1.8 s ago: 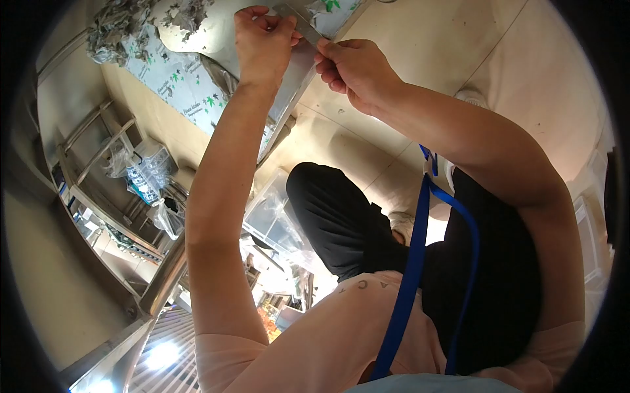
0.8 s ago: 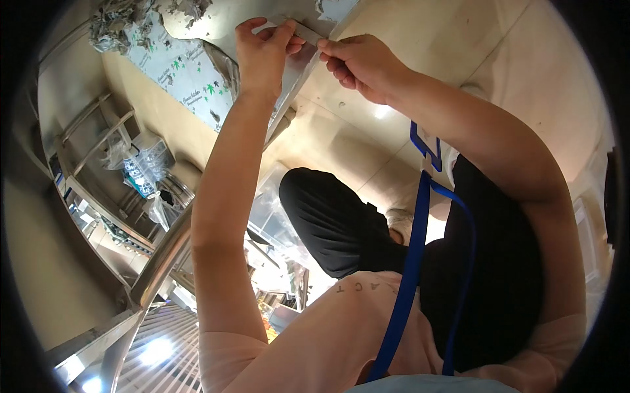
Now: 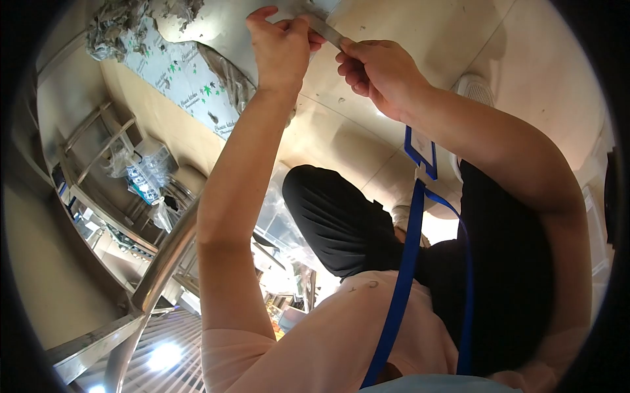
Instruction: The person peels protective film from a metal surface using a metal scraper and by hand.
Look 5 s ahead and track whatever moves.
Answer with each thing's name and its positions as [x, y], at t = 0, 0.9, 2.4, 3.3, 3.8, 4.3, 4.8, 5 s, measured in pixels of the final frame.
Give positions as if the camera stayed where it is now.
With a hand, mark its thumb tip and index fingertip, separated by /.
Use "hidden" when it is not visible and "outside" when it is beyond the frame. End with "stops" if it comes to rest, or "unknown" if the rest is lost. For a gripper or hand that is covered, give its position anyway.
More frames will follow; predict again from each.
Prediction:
flat metal scraper blade: [325, 30] [331, 24] [328, 10] [315, 12] [310, 15] [308, 14] [323, 18] [374, 51]
left hand: [307, 18]/[279, 14] [313, 6]/[289, 2] [308, 6]/[283, 4] [298, 10]/[270, 10] [291, 12]/[263, 12] [289, 9]/[267, 8] [282, 1]/[267, 7] outside
right hand: [345, 42]/[341, 61] [352, 35]/[346, 54] [353, 13]/[352, 31] [334, 10]/[337, 28] [334, 11]/[331, 30] [329, 12]/[326, 25] [354, 18]/[354, 36] [395, 52]/[397, 71]

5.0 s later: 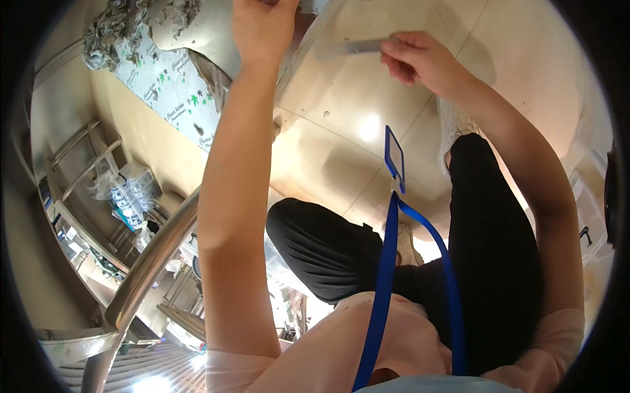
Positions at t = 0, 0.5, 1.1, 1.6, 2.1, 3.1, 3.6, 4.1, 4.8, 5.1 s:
flat metal scraper blade: [359, 46] [375, 93] [377, 96] [375, 98] [375, 100] [294, 18] [293, 21] [296, 24] [300, 18] [304, 9]
small crumpled scrap of protective film: hidden outside outside [304, 14] [319, 40] [184, 18] [177, 27] hidden hidden hidden
left hand: outside outside outside [310, 14]/[291, 3] [310, 44]/[309, 36] [180, 18]/[175, 17] [176, 36]/[169, 30] [283, 15]/[257, 17] [289, 14]/[266, 15] [294, 3]/[269, 4]
right hand: [379, 45]/[382, 65] [392, 89]/[397, 105] [396, 93]/[400, 109] [392, 96]/[397, 110] [391, 97]/[396, 111] [319, 22]/[310, 35] [313, 24]/[305, 35] [314, 25]/[304, 37] [319, 16]/[309, 31] [323, 3]/[314, 18]

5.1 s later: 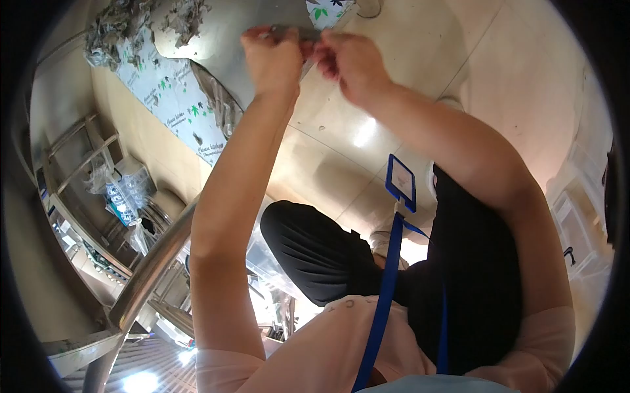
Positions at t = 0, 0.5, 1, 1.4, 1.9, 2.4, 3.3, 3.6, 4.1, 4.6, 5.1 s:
flat metal scraper blade: [305, 34] [328, 32] [390, 60] [382, 68] [376, 79] [374, 82] stops
small crumpled scrap of protective film: hidden hidden [323, 34] [314, 35] hidden hidden [317, 36] [321, 37] [310, 34] [310, 33] [319, 28]
left hand: [296, 27]/[271, 25] [293, 35]/[262, 20] [308, 38]/[317, 18] [303, 35]/[306, 11] [302, 38]/[315, 23] [309, 42]/[319, 31] [308, 40]/[312, 22] [306, 35]/[315, 19] [301, 39]/[294, 15] [298, 30]/[282, 17] [314, 27]/[300, 15]
right hand: [324, 30]/[314, 45] [356, 38]/[348, 58] [415, 70]/[405, 86] [406, 77]/[398, 93] [397, 84]/[392, 101] [395, 87]/[388, 103] [397, 87]/[391, 105] [390, 87]/[385, 106] stops

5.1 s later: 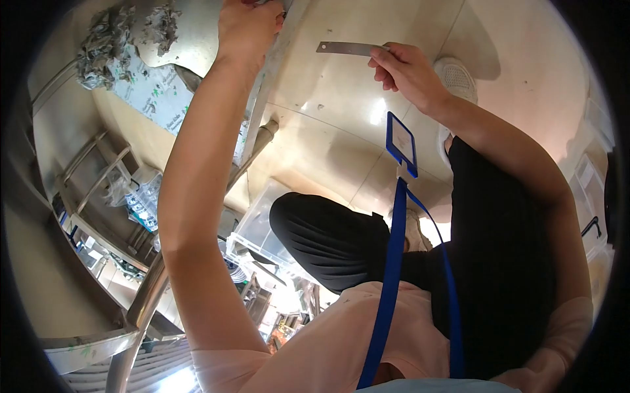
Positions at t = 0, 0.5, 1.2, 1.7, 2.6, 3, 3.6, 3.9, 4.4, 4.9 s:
flat metal scraper blade: [351, 48] [349, 50] [350, 50] [351, 49] [343, 52] [333, 41] [276, 12] [269, 10] [267, 5] outside
left hand: [277, 4]/outside outside outside outside [162, 33]/[157, 28] [150, 47]/[145, 48] [261, 12]/[241, 21] [265, 11]/[235, 16] [268, 6]/[231, 11] outside
right hand: [372, 49]/[372, 68] [370, 50]/[371, 69] [371, 48]/[371, 69] [371, 48]/[371, 68] [363, 50]/[366, 69] [361, 42]/[358, 63] [303, 17]/[298, 38] [298, 14]/[288, 33] [294, 5]/[289, 25] outside/[291, 2]

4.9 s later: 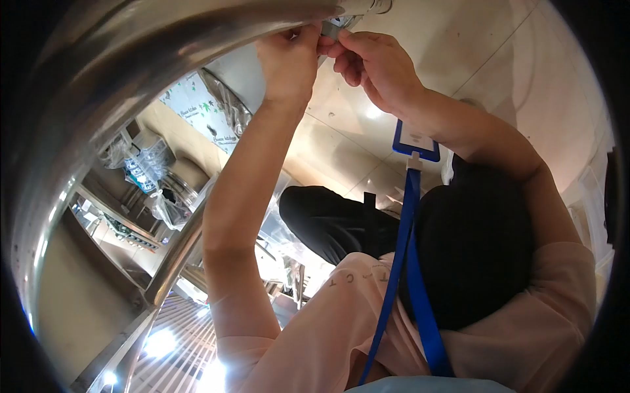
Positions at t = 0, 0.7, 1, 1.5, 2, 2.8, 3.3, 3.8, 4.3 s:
flat metal scraper blade: [327, 28] [313, 36] [313, 36] [315, 40] [316, 39] [316, 34] [316, 30] [357, 51] [390, 60]
left hand: [320, 26]/[297, 17] [303, 30]/[291, 25] [301, 30]/[306, 34] [308, 27]/[310, 24] [308, 25]/[310, 23] [309, 26]/[310, 23] [306, 21]/[310, 21] [286, 24]/[291, 32] [318, 40]/[320, 21]
right hand: [343, 33]/[328, 53] [327, 40]/[317, 61] [327, 38]/[316, 60] [327, 35]/[313, 54] [328, 32]/[313, 50] [328, 33]/[316, 54] [330, 31]/[312, 49] [384, 56]/[389, 79] [411, 64]/[414, 77]

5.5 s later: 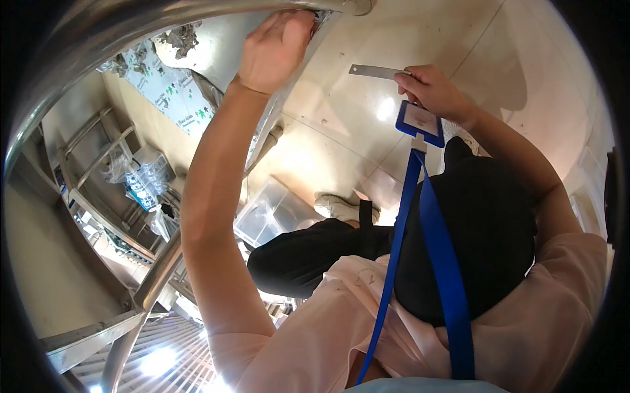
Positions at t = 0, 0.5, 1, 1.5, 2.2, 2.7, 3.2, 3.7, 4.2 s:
flat metal scraper blade: [379, 72] [376, 74] [281, 46] [274, 31] [273, 35] [278, 30] [279, 33] [284, 35] [285, 28]
small crumpled scrap of protective film: [319, 19] [238, 24] [183, 38] [180, 40] [174, 43] hidden hidden hidden hidden
left hand: [308, 24]/[306, 16] [248, 14]/[235, 12] [184, 43]/[177, 41] [177, 44]/[175, 37] [171, 47]/[161, 39] [172, 55]/[171, 48] [169, 60]/[168, 49] [272, 32]/[259, 28] [279, 23]/[260, 21]
right hand: [397, 76]/[403, 93] [393, 79]/[400, 95] [309, 47]/[312, 71] [297, 35]/[293, 58] [296, 41]/[291, 61] [302, 38]/[295, 59] [303, 41]/[294, 62] [304, 42]/[295, 61] [304, 35]/[294, 55]

